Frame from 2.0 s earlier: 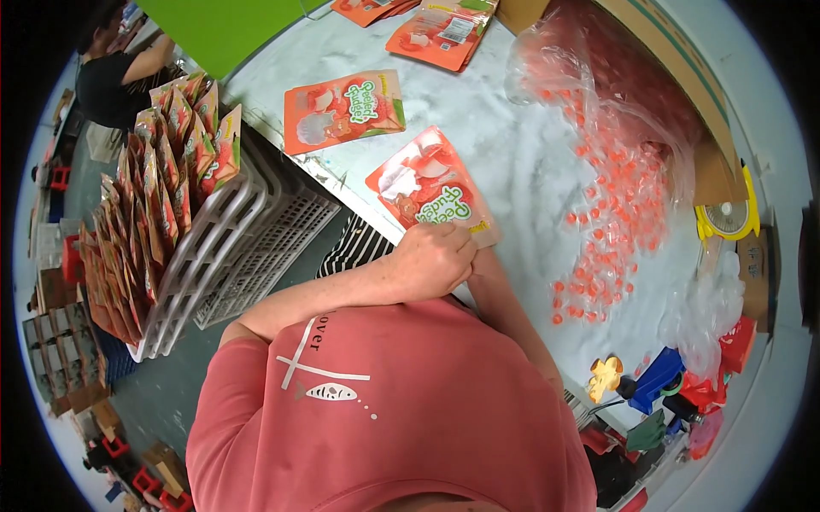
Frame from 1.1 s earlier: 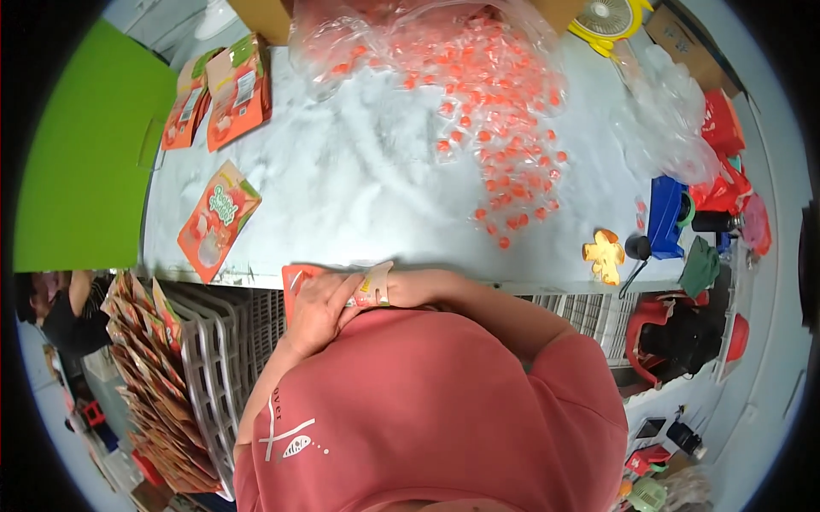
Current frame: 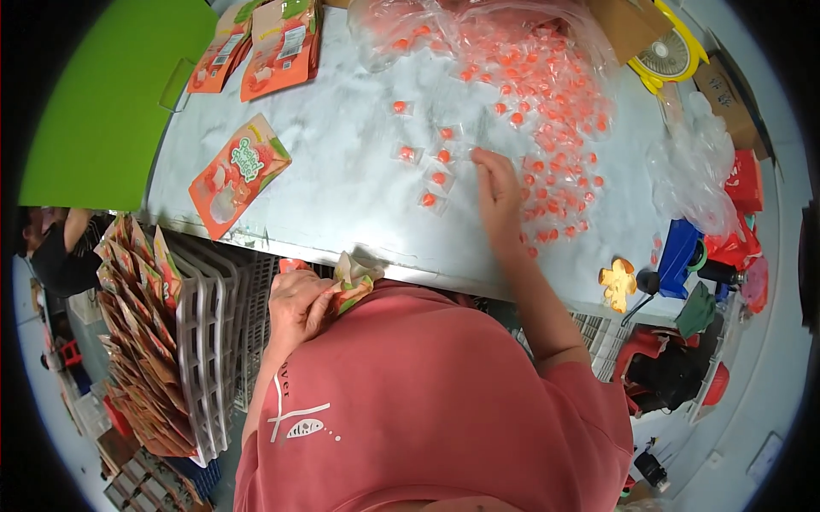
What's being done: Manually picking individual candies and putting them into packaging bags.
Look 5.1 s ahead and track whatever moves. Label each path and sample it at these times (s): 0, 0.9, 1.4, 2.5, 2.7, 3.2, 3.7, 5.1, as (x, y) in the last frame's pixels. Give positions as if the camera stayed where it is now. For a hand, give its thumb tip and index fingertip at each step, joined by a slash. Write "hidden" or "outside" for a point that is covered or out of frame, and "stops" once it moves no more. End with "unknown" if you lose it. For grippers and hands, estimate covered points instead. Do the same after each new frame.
bunch of wrapped orange candies: (433, 165) (433, 165) (376, 168) (325, 180) stops
bunch of wrapped orange candies: hidden hidden hidden (509, 96) (506, 101) (480, 147) (473, 156) (365, 199)
left hand: (328, 287)/(328, 283) (321, 301)/(323, 292) stops
right hand: (477, 169)/(477, 154) (434, 143)/(435, 122) (425, 169)/(411, 148) (489, 110)/(503, 88) (489, 114)/(499, 93) (515, 127)/(509, 113) (466, 127)/(469, 111) (426, 94)/(448, 68)

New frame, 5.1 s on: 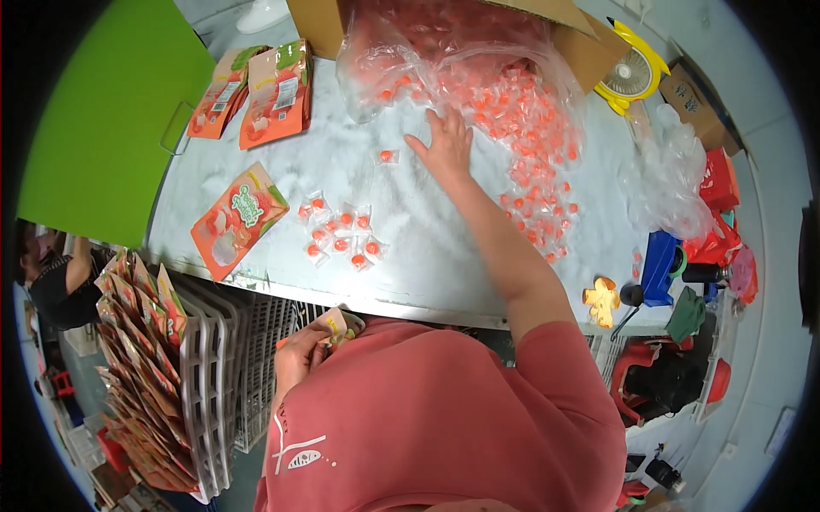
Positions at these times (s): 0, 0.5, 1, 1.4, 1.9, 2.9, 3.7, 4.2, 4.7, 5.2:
bunch of wrapped orange candies: (442, 115) (408, 141) (411, 172) (393, 179) (347, 190) stops
bunch of wrapped orange candies: hidden hidden hidden hidden (505, 216) (470, 222) (458, 222) (442, 229) (434, 228) (420, 207)
right hand: (409, 140)/(428, 114) (380, 155)/(391, 132) (436, 152)/(431, 138) (378, 186)/(386, 158) (461, 248)/(464, 224) (497, 247)/(495, 220) (464, 219)/(465, 201) (476, 243)/(471, 220) (440, 238)/(449, 209) (406, 211)/(411, 203)

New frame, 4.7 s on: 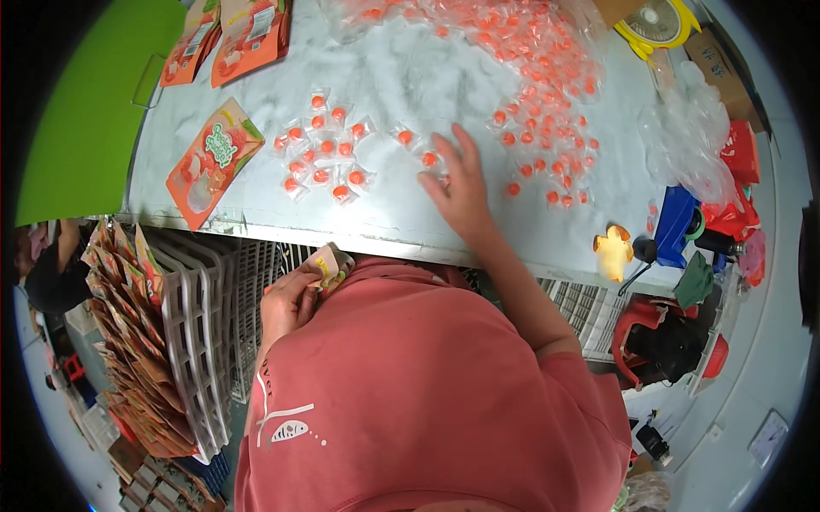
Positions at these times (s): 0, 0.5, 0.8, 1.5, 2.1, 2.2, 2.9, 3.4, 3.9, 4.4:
orange Peeled Fudge pouch: (325, 270) (318, 269) (312, 279) (294, 272) (301, 281) (303, 274) (276, 280) (247, 210) (270, 181) (299, 166)
bunch of wrapped orange candies: (295, 157) (295, 157) (295, 157) (295, 157) (295, 157) (295, 157) (319, 155) (322, 146) (315, 136) (323, 117)
bunch of wrapped orange candies: (332, 118) (332, 118) (332, 118) (332, 118) (332, 118) (334, 118) (351, 117) (359, 126) (341, 134) (340, 114)
bunch of wrapped orange candies: (429, 156) (415, 134) (380, 121) (339, 106) (339, 120) (343, 120) (374, 120) (381, 122) hidden hidden
left hand: (310, 285)/(315, 277) (309, 283)/(311, 276) (312, 291)/(312, 279) (308, 266)/(308, 259) (304, 291)/(305, 284) (301, 286)/(301, 281) (267, 296)/(266, 287) (237, 222)/(235, 209) (263, 188)/(264, 170) (292, 173)/(293, 154)
right hand: (437, 168)/(446, 135) (399, 138)/(404, 129) (372, 120)/(379, 121) (344, 111)/(340, 92) (327, 148)/(313, 120) (308, 173)/(291, 135) (328, 167)/(313, 122) (336, 161)/(309, 148) (331, 141)/(323, 134) (315, 134)/(326, 128)

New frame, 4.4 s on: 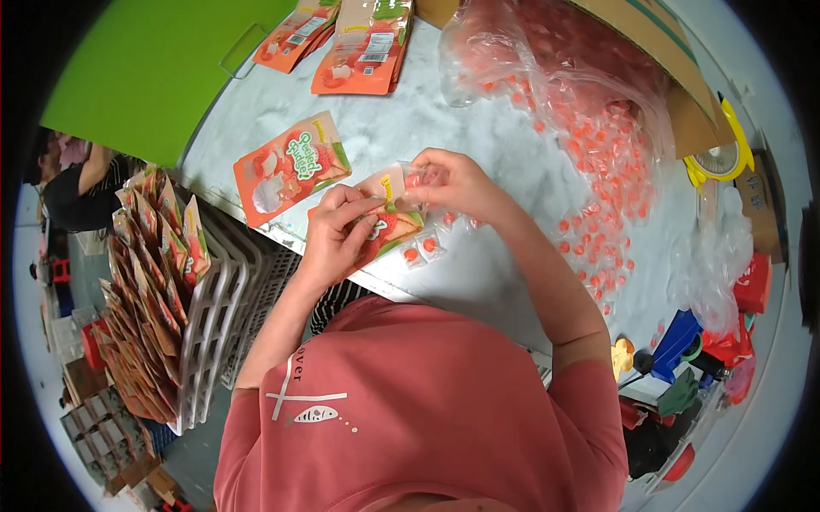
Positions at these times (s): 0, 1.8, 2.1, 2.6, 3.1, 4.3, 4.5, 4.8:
orange Peeled Fudge pouch: (383, 215) (394, 216) (396, 211) (294, 215) (296, 230) (322, 222) (348, 219) (376, 208)
bunch of wrapped orange candies: (424, 247) (424, 247) (424, 247) (424, 247) (424, 247) (421, 210) (442, 193) (465, 120)
left hand: (374, 219)/(382, 202) (381, 224)/(387, 205) (409, 218)/(414, 202) (278, 239)/(269, 216) (279, 250)/(271, 231) (303, 238)/(298, 219) (327, 229)/(325, 204) (359, 212)/(365, 189)
right hand: (407, 190)/(417, 186) (473, 191)/(461, 161) (463, 221)/(455, 192) (351, 209)/(337, 193) (433, 228)/(439, 192) (424, 217)/(421, 203) (431, 194)/(433, 190) (447, 120)/(434, 126)

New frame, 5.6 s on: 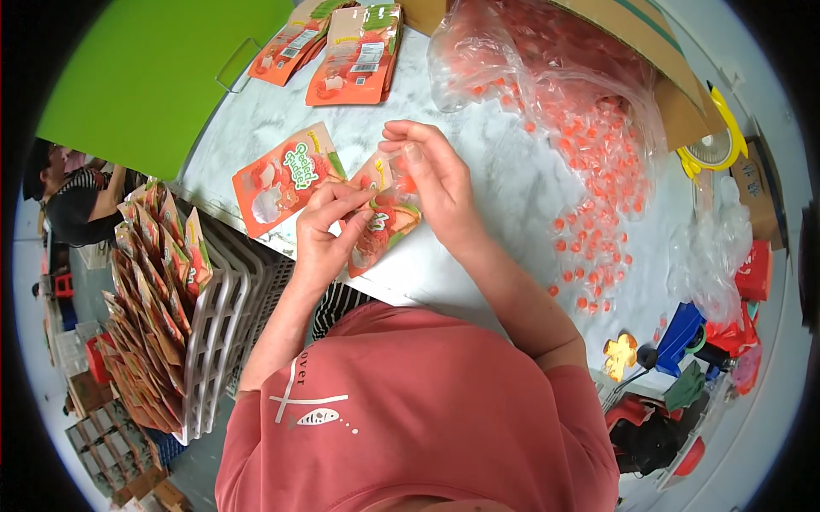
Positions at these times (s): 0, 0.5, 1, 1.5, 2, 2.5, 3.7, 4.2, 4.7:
orange Peeled Fudge pouch: (382, 209) (355, 204) (317, 215) (366, 217) (368, 216) (382, 260) (383, 283) (380, 279) (394, 280)
bunch of wrapped orange candies: (402, 166) (363, 182) hidden hidden hidden hidden hidden hidden hidden
left hand: (368, 215)/(372, 193) (327, 222)/(324, 201) (296, 235)/(291, 216) (349, 224)/(347, 202) (353, 222)/(350, 202) (357, 221)/(368, 212) (361, 274)/(377, 261) (334, 261)/(349, 248) (362, 277)/(377, 254)
right hand: (408, 150)/(392, 131) (425, 167)/(416, 141) (387, 206)/(385, 197) (379, 136)/(370, 134) (395, 211)/(390, 188) (406, 272)/(388, 250) (401, 329)/(384, 294) (431, 294)/(427, 278) (433, 304)/(423, 284)

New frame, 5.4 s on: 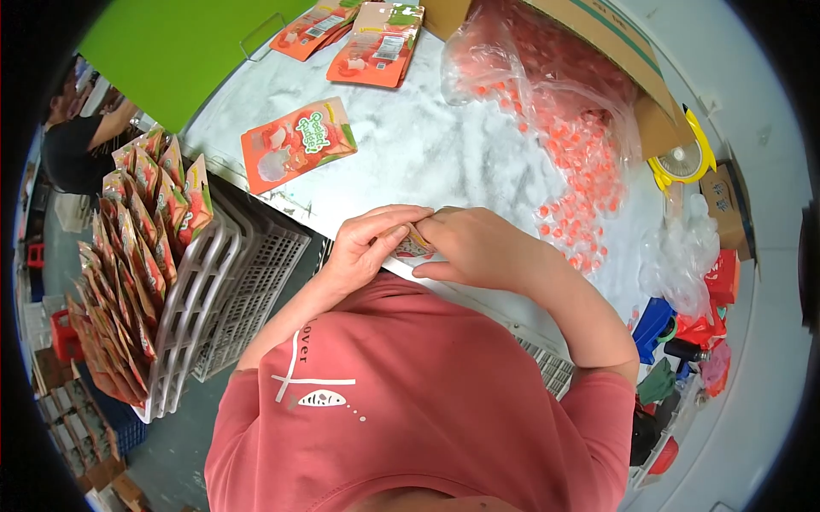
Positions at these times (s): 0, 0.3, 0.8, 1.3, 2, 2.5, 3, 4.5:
orange Peeled Fudge pouch: (413, 241) (405, 234) (419, 244) (416, 253) (432, 220) (422, 223) (412, 225) (80, 335)
left hand: (402, 228)/(423, 211) (389, 220)/(410, 205) (394, 223)/(401, 214) (409, 235)/(415, 232) (387, 220)/(394, 206) (369, 236)/(374, 231) (377, 188)/(386, 193) (65, 374)/(67, 356)
right hand: (426, 271)/(427, 239) (435, 256)/(433, 228) (448, 228)/(449, 216) (430, 240)/(443, 237) (460, 225)/(456, 225) (465, 206)/(456, 203) (453, 223)/(449, 218) (368, 223)/(366, 225)

